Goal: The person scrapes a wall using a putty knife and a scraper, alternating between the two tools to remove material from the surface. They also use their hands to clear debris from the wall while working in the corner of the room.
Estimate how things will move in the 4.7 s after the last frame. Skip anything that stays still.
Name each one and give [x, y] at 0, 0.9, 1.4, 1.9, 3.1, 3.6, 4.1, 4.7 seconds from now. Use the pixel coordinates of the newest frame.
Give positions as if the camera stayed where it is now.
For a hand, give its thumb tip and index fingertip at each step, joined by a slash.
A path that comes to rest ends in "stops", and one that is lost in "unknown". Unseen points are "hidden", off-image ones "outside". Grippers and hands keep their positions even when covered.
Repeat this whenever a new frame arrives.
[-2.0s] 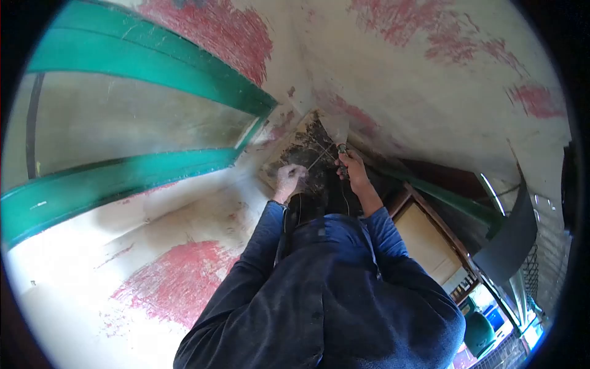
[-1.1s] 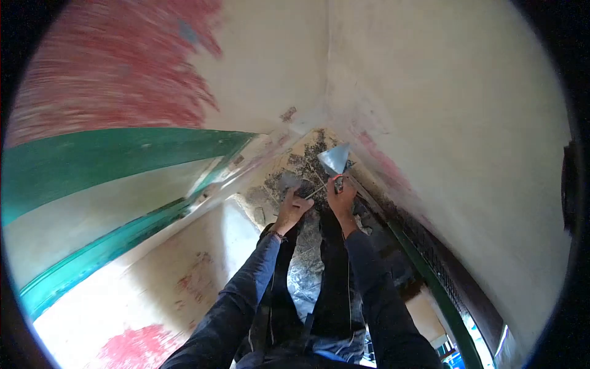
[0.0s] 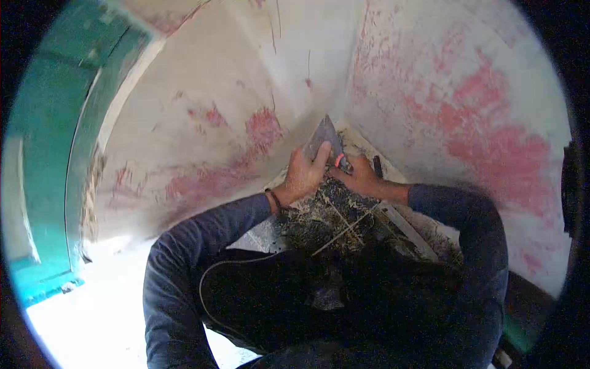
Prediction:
wide putty knife with red and black handle: [332, 151] [303, 154] [299, 154] [298, 150] stops
left hand: [328, 145]/[327, 147] [296, 146]/[299, 145] [291, 144]/[296, 143] [290, 140]/[299, 136] [290, 142]/[293, 140] [291, 140]/[301, 137] [291, 139]/[297, 139] [287, 144]/[288, 142]
right hand: [330, 172]/[335, 166] [315, 175]/[316, 151] [313, 174]/[312, 151] stops

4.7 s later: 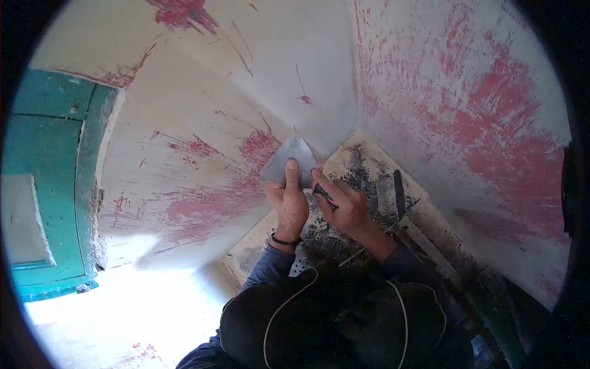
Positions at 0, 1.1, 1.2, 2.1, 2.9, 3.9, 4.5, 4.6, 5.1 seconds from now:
wide putty knife with red and black handle: [300, 170] [295, 177] [295, 179] [293, 181] [264, 150] [287, 177] [287, 181] [289, 183] [289, 175]
left hand: [292, 165]/[295, 161] [287, 168]/[294, 165] [287, 169]/[293, 166] [283, 170]/[293, 168] [248, 137]/[264, 131] [276, 171]/[287, 172] [278, 173]/[283, 173] [278, 173]/[285, 174] [283, 165]/[292, 182]
right hand: [318, 196]/[316, 170] [309, 202]/[309, 178] [309, 205]/[308, 181] [308, 205]/[306, 181] [289, 185]/[284, 148] [304, 202]/[301, 178] [305, 207]/[301, 183] [308, 208]/[302, 183] [306, 202]/[305, 174]

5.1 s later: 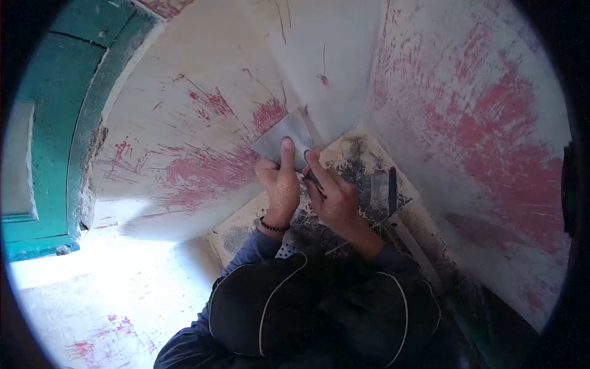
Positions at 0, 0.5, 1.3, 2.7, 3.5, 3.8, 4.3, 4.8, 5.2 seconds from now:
wide putty knife with red and black handle: [295, 152] [349, 175] [362, 180] [360, 130] [302, 167] [328, 144] [330, 128] [300, 154] [299, 153]
left hand: [291, 141]/[296, 160] [461, 280]/[463, 254] [402, 310]/[414, 286] [318, 208]/[310, 196] [352, 322]/[335, 292] [337, 248]/[314, 227] [314, 150]/[297, 145] [299, 154]/[309, 155] [294, 151]/[302, 150]
right hand: [308, 181]/[312, 153] [349, 198]/[362, 173] [361, 208]/[374, 186] [354, 160]/[365, 147] [313, 177]/[321, 171] [316, 157]/[318, 151] [332, 127]/[325, 146] [311, 155]/[315, 166] [305, 153]/[300, 165]

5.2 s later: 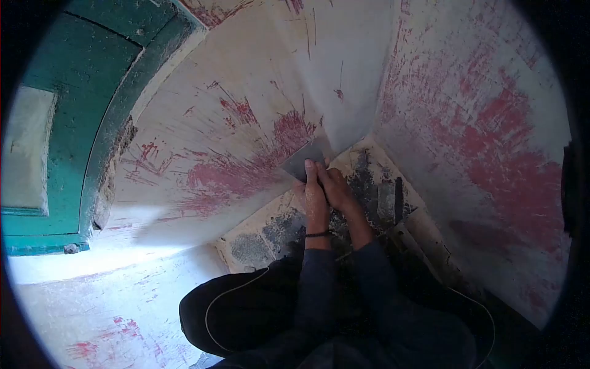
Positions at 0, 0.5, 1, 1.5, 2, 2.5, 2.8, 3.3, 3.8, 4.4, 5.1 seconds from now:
wide putty knife with red and black handle: [312, 162] [314, 162] [313, 154] [312, 149] [313, 137] [312, 168] [316, 167] [320, 148] [318, 164] [320, 161] [323, 163]
left hand: [308, 160]/[315, 159] [311, 160]/[318, 157] [310, 152]/[312, 148] [312, 143]/[319, 140] [312, 132]/[318, 128] [304, 158]/[313, 152] [308, 159]/[317, 156] [314, 132]/[325, 132] [313, 154]/[323, 155] [312, 147]/[321, 148] [317, 150]/[325, 153]
right hand: [318, 162]/[312, 174] [320, 160]/[318, 171] [321, 147]/[317, 160] [321, 146]/[315, 153] [325, 133]/[315, 144] [329, 189]/[328, 198] [331, 183]/[329, 185] [337, 167]/[336, 171] [331, 182]/[335, 193] [335, 181]/[337, 191] [336, 182]/[339, 191]

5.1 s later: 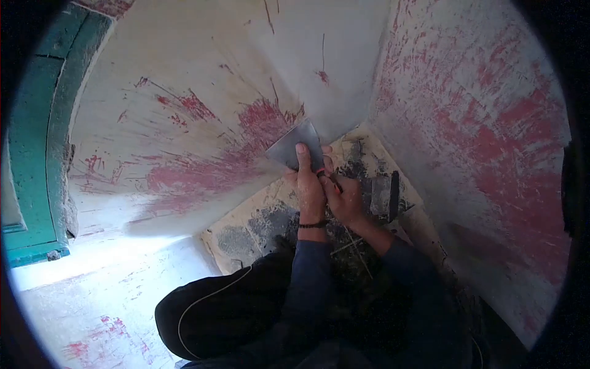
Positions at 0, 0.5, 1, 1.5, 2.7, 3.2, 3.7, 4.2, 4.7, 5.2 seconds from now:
wide putty knife with red and black handle: [307, 156] [310, 158] [308, 156] [307, 152] [309, 154] [310, 150] [313, 156] [309, 138] [311, 160] [314, 159]
left hand: [300, 143]/[310, 146] [302, 146]/[315, 146] [301, 144]/[312, 144] [300, 139]/[316, 138] [301, 142]/[312, 141] [302, 138]/[318, 137] [302, 142]/[314, 141] [299, 128]/[309, 127] [304, 149]/[317, 153] [307, 147]/[320, 149]
right hand: [323, 178]/[327, 188] [325, 175]/[324, 176] [320, 175]/[320, 177] [323, 173]/[328, 182] [324, 168]/[326, 175] [326, 171]/[329, 178] [329, 174]/[336, 188] [327, 157]/[325, 167] [326, 179]/[329, 192] [328, 174]/[333, 183]

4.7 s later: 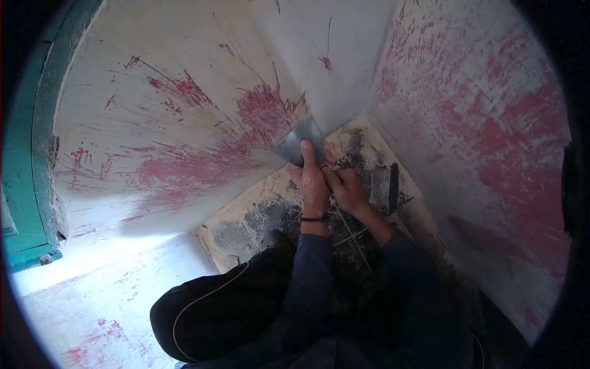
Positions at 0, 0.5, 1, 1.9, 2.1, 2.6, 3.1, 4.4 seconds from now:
wide putty knife with red and black handle: [311, 151] [313, 150] [309, 139] [311, 145] stops
left hand: [303, 140]/[316, 145] [307, 138]/[319, 140] [300, 130]/[317, 127] [302, 133]/[316, 130] [305, 136]/[319, 136] [303, 135]/[316, 134] [305, 143]/[312, 143] [304, 137]/[318, 139]
right hand: [325, 171]/[329, 185] [327, 166]/[332, 176] [324, 157]/[327, 166] [325, 154]/[326, 163] [325, 162]/[326, 170] [325, 163]/[329, 181] [325, 166]/[329, 187] [326, 159]/[329, 173]

